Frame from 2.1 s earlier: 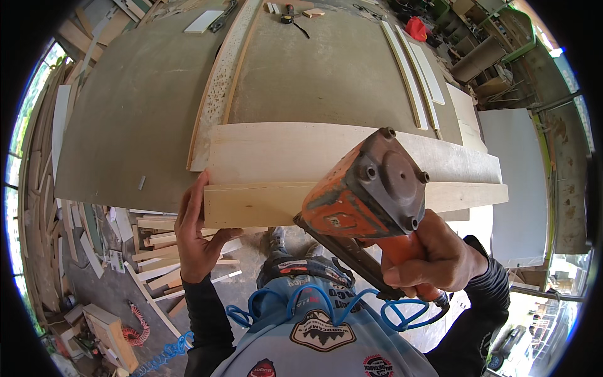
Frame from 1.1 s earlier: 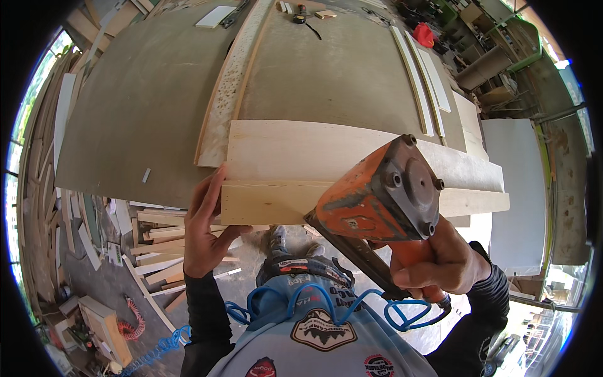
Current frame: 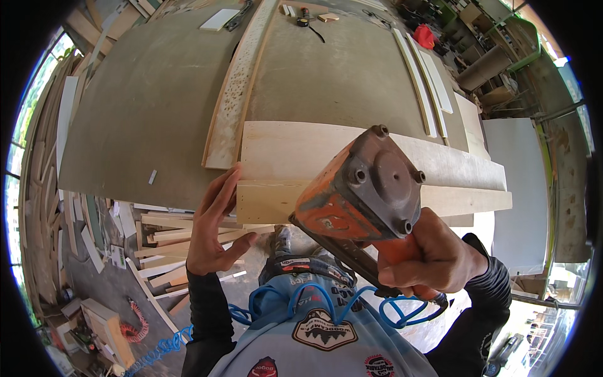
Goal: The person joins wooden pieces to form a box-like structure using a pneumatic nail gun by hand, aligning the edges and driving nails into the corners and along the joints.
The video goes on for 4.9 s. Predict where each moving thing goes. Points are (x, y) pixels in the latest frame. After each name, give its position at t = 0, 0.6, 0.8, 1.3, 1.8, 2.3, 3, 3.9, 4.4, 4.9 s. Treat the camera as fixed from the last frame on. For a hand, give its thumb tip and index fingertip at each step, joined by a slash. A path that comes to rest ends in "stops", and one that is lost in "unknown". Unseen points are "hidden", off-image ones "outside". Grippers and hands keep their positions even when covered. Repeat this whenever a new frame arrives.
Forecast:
orange pneumatic nail gun: (371, 213) (378, 218) (429, 229) (499, 260) (483, 266) (464, 266) (512, 207) (524, 207) stops
long plywood box assembly: (367, 174) (367, 174) (367, 174) (367, 174) (367, 174) (367, 174) (373, 165) (400, 180) (416, 181) (430, 181)
left hand: (256, 233)/(237, 171) (254, 231)/(236, 172) (273, 233)/(268, 207) (266, 226)/(264, 225) (456, 230)/(457, 212) (499, 206)/(506, 191) (489, 200)/(497, 188) (492, 210)/(498, 198) stops
right hand: (385, 278)/(384, 266) (393, 278)/(392, 268) (435, 286)/(426, 246) (499, 281)/(489, 260) (481, 271)/(477, 270) (464, 264)/(462, 263) (511, 222)/(507, 207) (530, 228)/(522, 222) stops

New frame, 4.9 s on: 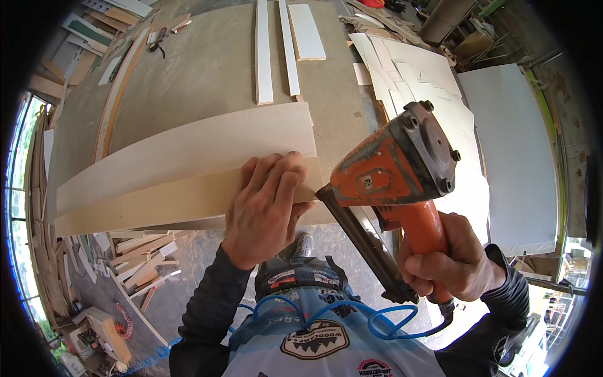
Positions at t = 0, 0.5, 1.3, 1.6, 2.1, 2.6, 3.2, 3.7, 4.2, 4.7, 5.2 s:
orange pneumatic nail gun: (398, 194) (393, 193) (363, 206) (343, 210) (325, 205) (330, 205) (321, 203) (295, 206) (253, 205) (249, 203) (246, 202)
left hand: (306, 203)/(302, 176) (307, 204)/(302, 176) (177, 217)/(148, 180) (182, 215)/(151, 179) (183, 217)/(150, 180) stops
right hand: (415, 263)/(387, 228) (412, 263)/(382, 226) (381, 269)/(360, 232) (360, 275)/(343, 242) (344, 274)/(327, 242) (348, 276)/(332, 242) (343, 275)/(328, 243) (319, 280)/(305, 246) (274, 277)/(272, 247) (271, 276)/(270, 244) (271, 273)/(267, 240)

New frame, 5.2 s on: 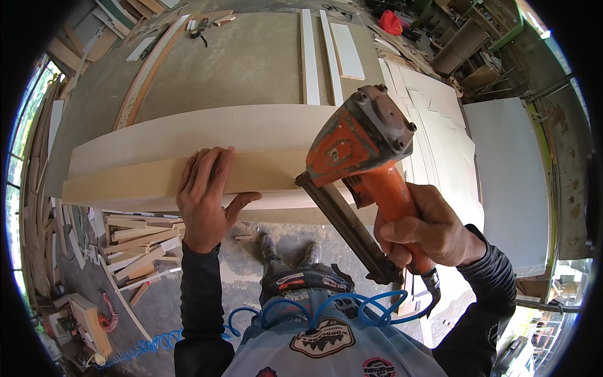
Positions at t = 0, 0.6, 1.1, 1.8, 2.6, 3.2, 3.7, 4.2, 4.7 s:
orange pneumatic nail gun: (364, 173) (312, 168) (301, 167) (295, 169) (286, 162) (236, 164) (250, 166) (327, 175) (460, 201)
left hand: (258, 193)/(231, 149) (176, 197)/(139, 157) (177, 194)/(139, 159) (178, 194)/(139, 159) (179, 194)/(140, 158) (182, 194)/(143, 158) (182, 195)/(142, 159) (176, 196)/(140, 160) (226, 190)/(201, 152)
right hand: (388, 230)/(369, 209) (339, 227)/(318, 199) (329, 226)/(311, 196) (320, 229)/(304, 202) (311, 225)/(296, 197) (262, 221)/(253, 201) (277, 226)/(267, 205) (343, 242)/(325, 203) (463, 217)/(452, 196)

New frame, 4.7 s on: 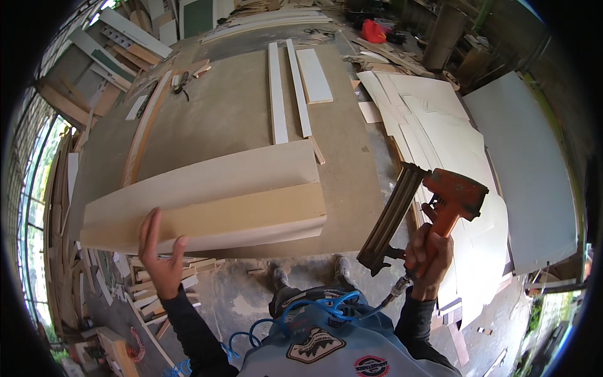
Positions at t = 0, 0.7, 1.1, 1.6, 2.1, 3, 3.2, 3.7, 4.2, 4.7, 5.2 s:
orange pneumatic nail gun: (433, 212) (381, 133) (353, 131) (341, 138) (343, 140) (344, 142) (345, 145) (347, 151) (384, 135) (306, 292) (244, 348)
long plywood box assembly: (212, 203) (207, 214) (202, 220) (195, 220) (196, 219) (195, 223) (195, 223) (194, 223) (195, 201) stops
left hand: (184, 237)/(160, 210) (317, 207)/(289, 185) (328, 223)/(299, 187) (311, 201)/(306, 188) (313, 203)/(305, 190) (312, 205)/(304, 188) (312, 206)/(304, 189) (312, 210)/(304, 193) (285, 225)/(280, 202) (339, 342)/(302, 345) (275, 357)/(253, 359)
right hand: (437, 231)/(426, 208) (410, 174)/(382, 161) (403, 157)/(379, 159) (390, 160)/(380, 161) (391, 162)/(375, 164) (393, 165)/(388, 165) (393, 167)/(388, 167) (396, 173)/(390, 174) (417, 178)/(405, 183) (336, 335)/(322, 334) (261, 368)/(262, 354)

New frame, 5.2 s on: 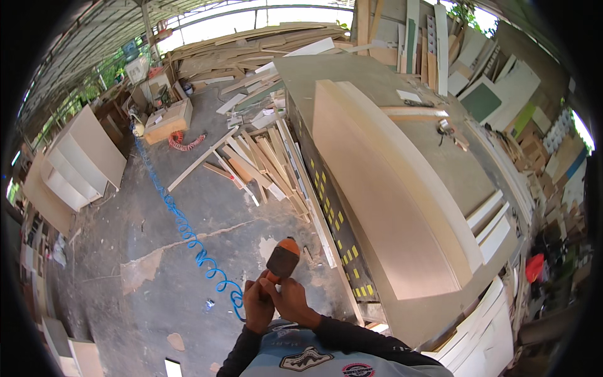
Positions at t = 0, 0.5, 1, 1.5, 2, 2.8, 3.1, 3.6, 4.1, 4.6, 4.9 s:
orange pneumatic nail gun: (281, 264) (232, 212) (243, 158) (271, 100) (303, 96) (308, 88) stops
long plywood box assembly: (396, 188) (396, 188) (396, 188) (375, 188) (363, 199) (374, 213) (380, 222) (378, 217) (355, 191) (341, 174) (362, 186)
left hand: (274, 294)/(268, 273) (228, 236)/(223, 222) (238, 174)/(233, 164) (265, 109)/(264, 103) (296, 104)/(299, 96) (351, 94)/(359, 102) (352, 90)/(355, 97) (329, 88)/(332, 91) (244, 108)/(245, 110) (221, 137)/(218, 140) (259, 148)/(254, 153)
right hand: (265, 283)/(273, 281) (309, 251)/(314, 239) (339, 147)/(344, 133) (369, 135)/(384, 132) (364, 125)/(379, 142) (398, 224)/(407, 238) (415, 318)/(421, 325) (456, 320)/(457, 314) (477, 226)/(472, 221) (456, 164)/(455, 161) (437, 168)/(449, 169)

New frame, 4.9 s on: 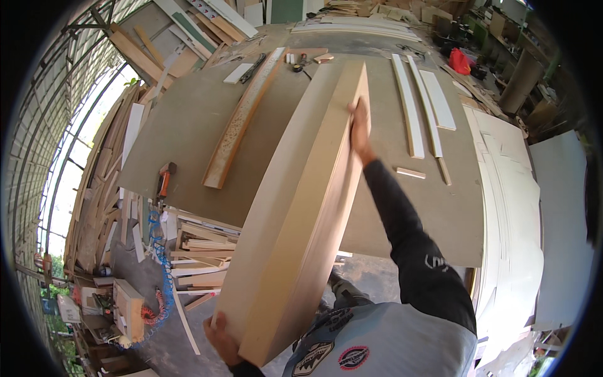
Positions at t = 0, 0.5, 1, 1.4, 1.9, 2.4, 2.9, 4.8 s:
long plywood box assembly: (301, 203) (370, 201) (401, 181) (396, 179) (387, 167) (386, 202) (393, 198) (352, 193)
long thin white-faced wood strip: (431, 113) (431, 113) (431, 113) (431, 113) (431, 113) (431, 113) (431, 113) (486, 76)
left hand: (217, 315)/(218, 317) (336, 318)/(327, 297) (385, 306)/(393, 294) (303, 104)/(307, 105) (301, 59)/(305, 58) (200, 132)/(213, 129) (188, 189)/(179, 185) (204, 192)/(194, 190)
right hand: (344, 116)/(351, 102) (381, 332)/(405, 284) (450, 299)/(457, 273) (444, 303)/(464, 288) (447, 310)/(468, 299) (511, 271)/(511, 248) (510, 198)/(491, 179) (524, 206)/(525, 202)

